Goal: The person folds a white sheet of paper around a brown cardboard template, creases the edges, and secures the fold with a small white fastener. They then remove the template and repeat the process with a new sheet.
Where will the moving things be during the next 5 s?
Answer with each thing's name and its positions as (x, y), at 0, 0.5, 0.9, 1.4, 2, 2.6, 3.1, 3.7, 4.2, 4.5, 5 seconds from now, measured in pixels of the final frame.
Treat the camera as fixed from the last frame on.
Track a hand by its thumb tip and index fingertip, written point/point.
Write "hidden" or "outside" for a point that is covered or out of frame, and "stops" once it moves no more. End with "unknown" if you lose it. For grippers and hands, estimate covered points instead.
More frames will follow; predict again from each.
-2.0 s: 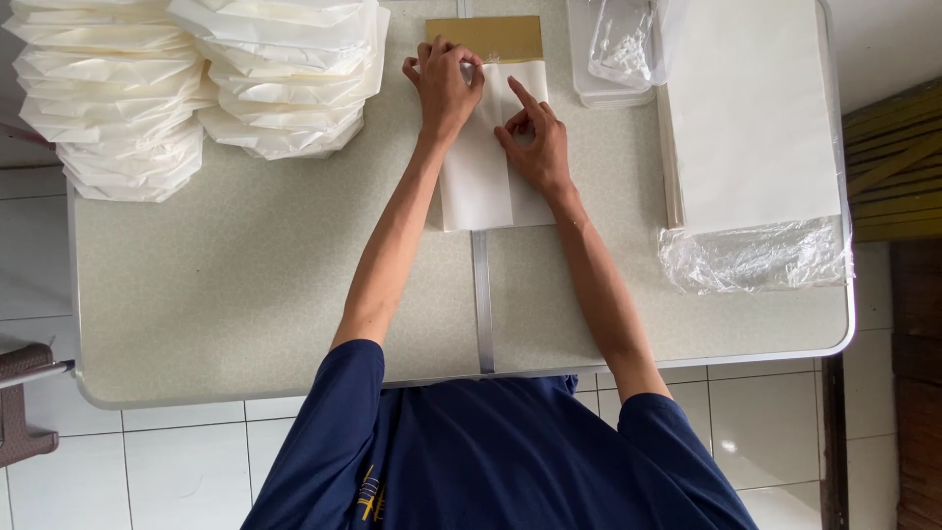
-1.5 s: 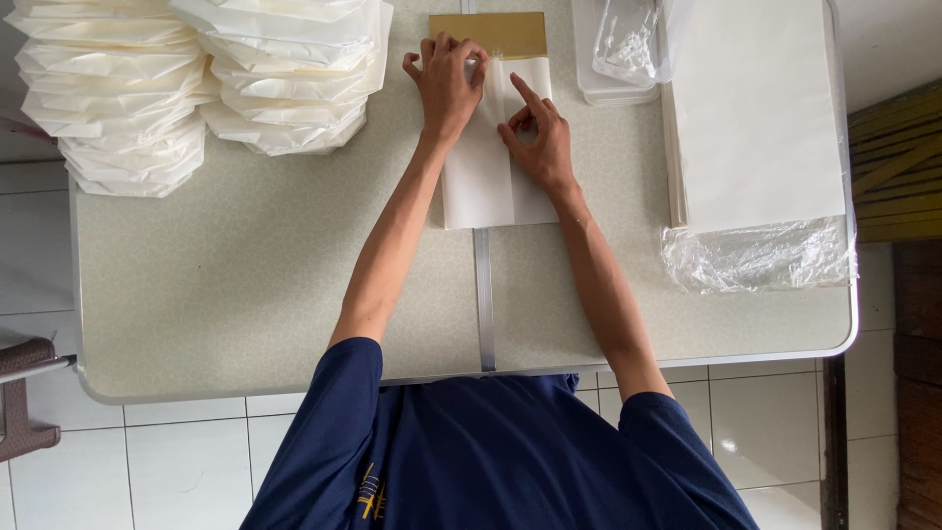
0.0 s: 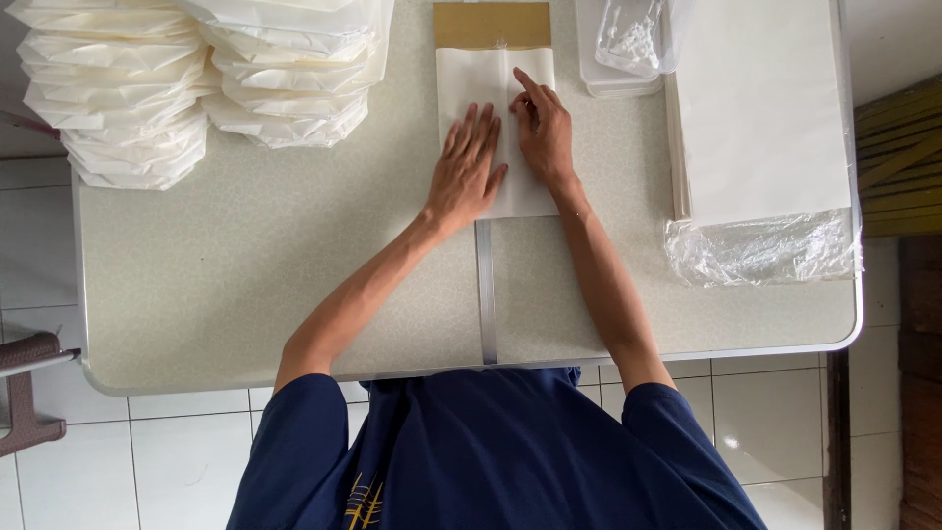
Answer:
white folded paper sheet: (500, 132) (497, 127) (502, 95) (504, 96) (505, 96) (505, 96) (504, 94) (505, 96) (503, 100) stops
brown cardboard template: (492, 25) (490, 19) outside outside outside outside outside outside outside outside outside
left hand: (506, 163)/(498, 118) (521, 230)/(509, 146) (491, 176)/(488, 161) (488, 159)/(482, 156) (498, 169)/(498, 164) (494, 171)/(495, 162) (490, 171)/(491, 165) (500, 179)/(488, 173) (515, 158)/(507, 141) (519, 160)/(503, 106) (519, 167)/(495, 113)
right hand: (523, 104)/(515, 71) (511, 128)/(512, 73) (518, 113)/(525, 63) (521, 106)/(526, 68) (525, 109)/(528, 68) (523, 106)/(528, 66) (522, 107)/(528, 66) (523, 109)/(528, 69) (510, 119)/(528, 72) (514, 119)/(531, 74) (502, 144)/(526, 69)

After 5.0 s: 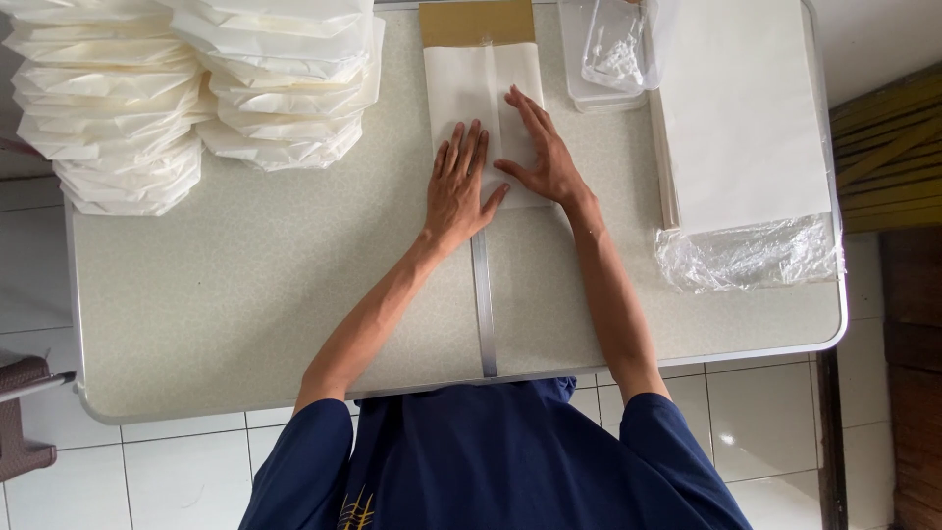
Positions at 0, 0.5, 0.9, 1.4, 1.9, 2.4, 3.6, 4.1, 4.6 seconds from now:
left hand: (509, 184)/(485, 132) (519, 203)/(487, 135) (522, 205)/(487, 136) (522, 205)/(488, 136) (505, 153)/(489, 134) (514, 155)/(484, 124) (508, 197)/(489, 128) (487, 231)/(472, 166) (461, 208)/(451, 192)
right hand: (492, 163)/(514, 90) (490, 159)/(518, 76) (491, 115)/(533, 43) (485, 66)/(546, 3) (483, 57)/(539, 10) (487, 56)/(539, 13) (486, 43)/outside (487, 109)/(516, 61) (486, 109)/(522, 61)

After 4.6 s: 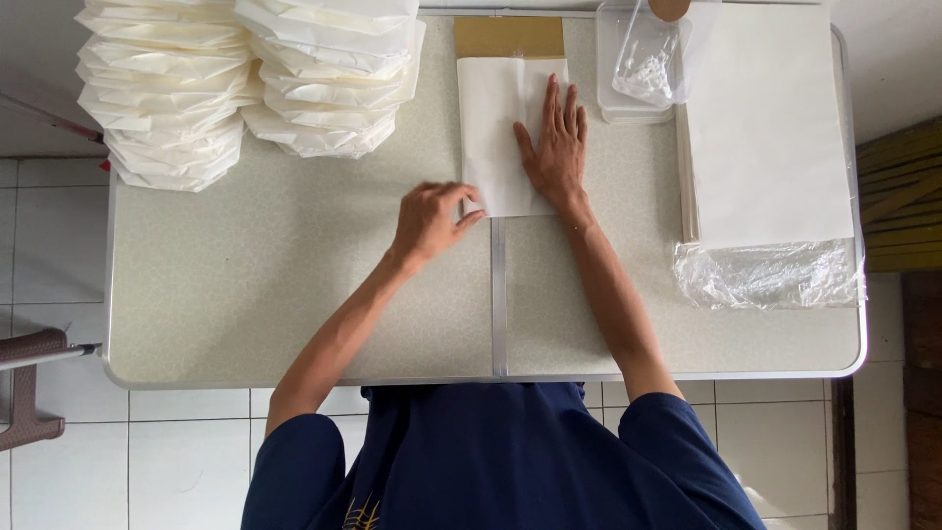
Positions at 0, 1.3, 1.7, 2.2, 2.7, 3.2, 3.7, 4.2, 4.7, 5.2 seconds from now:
left hand: (485, 214)/(476, 198) (469, 172)/(470, 178) (499, 209)/(498, 185) (494, 208)/(492, 201) (499, 202)/(494, 202) (499, 201)/(496, 202) (506, 212)/(502, 198) (487, 156)/(498, 156) (510, 188)/(508, 137) (497, 163)/(516, 146)
right hand: (516, 122)/(555, 79) (534, 125)/(552, 95) (562, 117)/(574, 87) (550, 116)/(574, 92) (528, 211)/(529, 113) (543, 193)/(524, 153) (552, 198)/(525, 152) (540, 175)/(530, 121) (534, 154)/(528, 122) (532, 155)/(525, 125)

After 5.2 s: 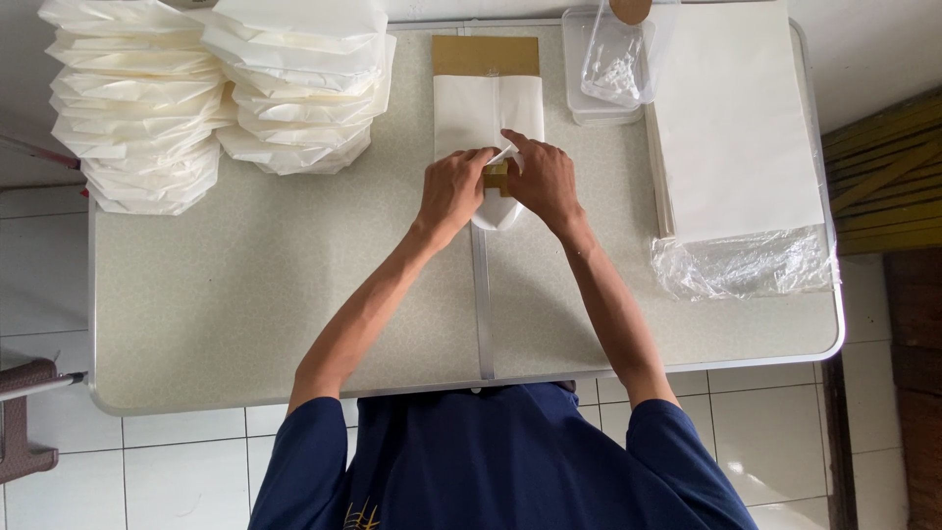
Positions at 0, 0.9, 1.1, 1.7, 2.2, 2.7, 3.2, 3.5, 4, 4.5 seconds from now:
left hand: (477, 174)/(496, 156) (509, 150)/(513, 146) (509, 147)/(512, 154) (462, 131)/(475, 138) (477, 149)/(473, 156) (476, 145)/(471, 156) (477, 145)/(469, 159) (442, 141)/(454, 159) (429, 155)/(439, 178) (437, 163)/(443, 172)
right hand: (512, 165)/(503, 135) (511, 165)/(507, 136) (512, 165)/(507, 136) (510, 161)/(503, 134) (495, 161)/(502, 125) (508, 154)/(506, 131) (512, 147)/(505, 143) (511, 150)/(502, 152) (506, 194)/(492, 154) (508, 182)/(496, 142)

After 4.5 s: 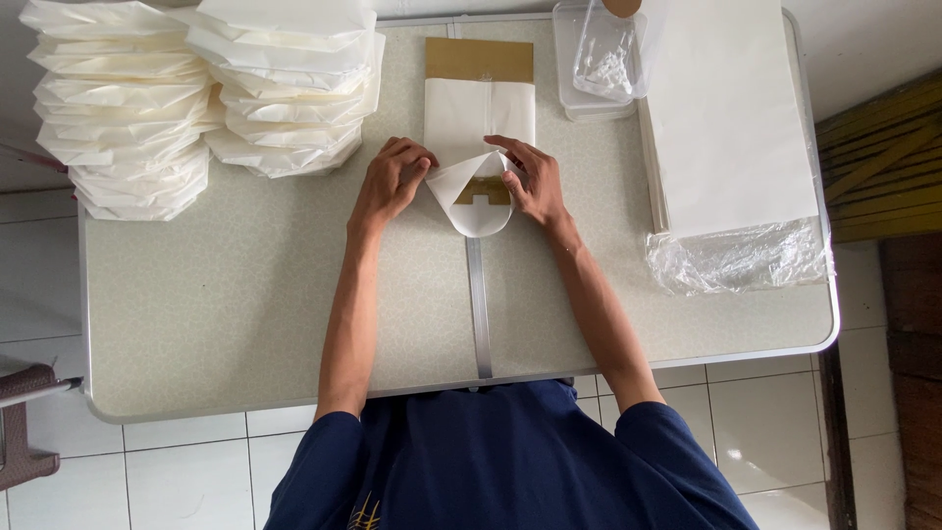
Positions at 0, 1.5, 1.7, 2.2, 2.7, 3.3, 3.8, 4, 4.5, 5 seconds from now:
brown cardboard template: (480, 60) (465, 47) (465, 47) (463, 51) (463, 53) (476, 47) (475, 46) (475, 46) (472, 47) (483, 43)
left hand: (429, 157)/(435, 166) (425, 144)/(419, 171) (419, 146)/(405, 149) (442, 178)/(428, 178) (432, 190)/(445, 168) (439, 177)/(435, 168) (442, 182)/(435, 155) (441, 167)/(433, 170) (442, 162)/(426, 134) (431, 146)/(430, 135)
right hand: (501, 175)/(488, 134) (570, 125)/(509, 116) (568, 125)/(507, 118) (566, 125)/(509, 122) (549, 125)/(502, 129) (548, 125)/(504, 129) (545, 125)/(503, 129) (546, 125)/(503, 130) (541, 125)/(498, 130) (525, 132)/(499, 127)

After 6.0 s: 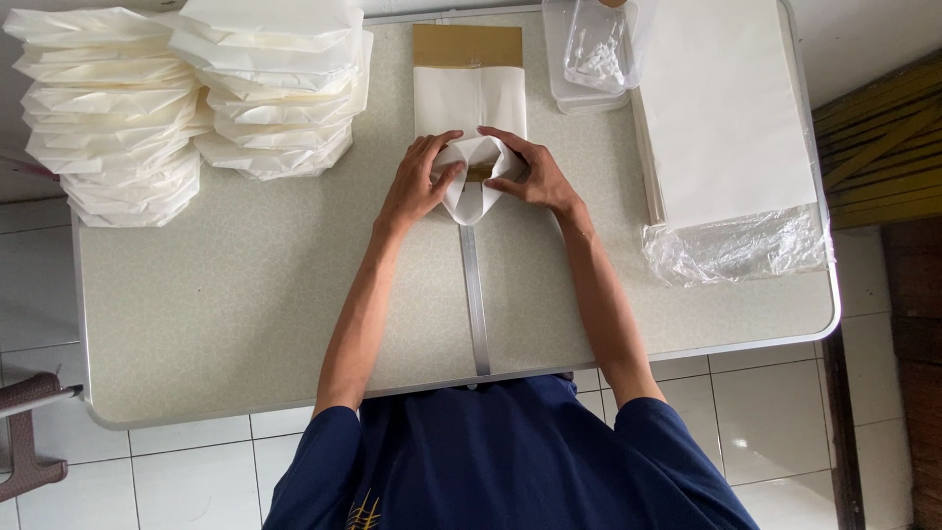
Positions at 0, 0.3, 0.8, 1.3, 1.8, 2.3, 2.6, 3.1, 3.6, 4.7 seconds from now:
white folded paper sheet: (469, 141) (470, 143) (476, 148) stops
brown cardboard template: (468, 46) (462, 49) (450, 58) (453, 59) (460, 60) (461, 63) (462, 65) (465, 66) (469, 60) (471, 58)
left hand: (466, 165)/(463, 135) (466, 151)/(457, 128) (476, 138)/(467, 134) (479, 122)/(467, 150) (477, 115)/(465, 144) (480, 129)/(471, 146) (478, 130)/(471, 150) (479, 135)/(476, 142) (486, 124)/(483, 129) (490, 120)/(484, 130)
right hand: (486, 185)/(480, 131) (484, 171)/(484, 130) (490, 142)/(483, 142) (493, 138)/(490, 141) (495, 137)/(491, 147) (495, 136)/(493, 149) (486, 133)/(486, 135) (482, 132)/(482, 127) (496, 126)/(485, 123) (490, 130)/(491, 127)

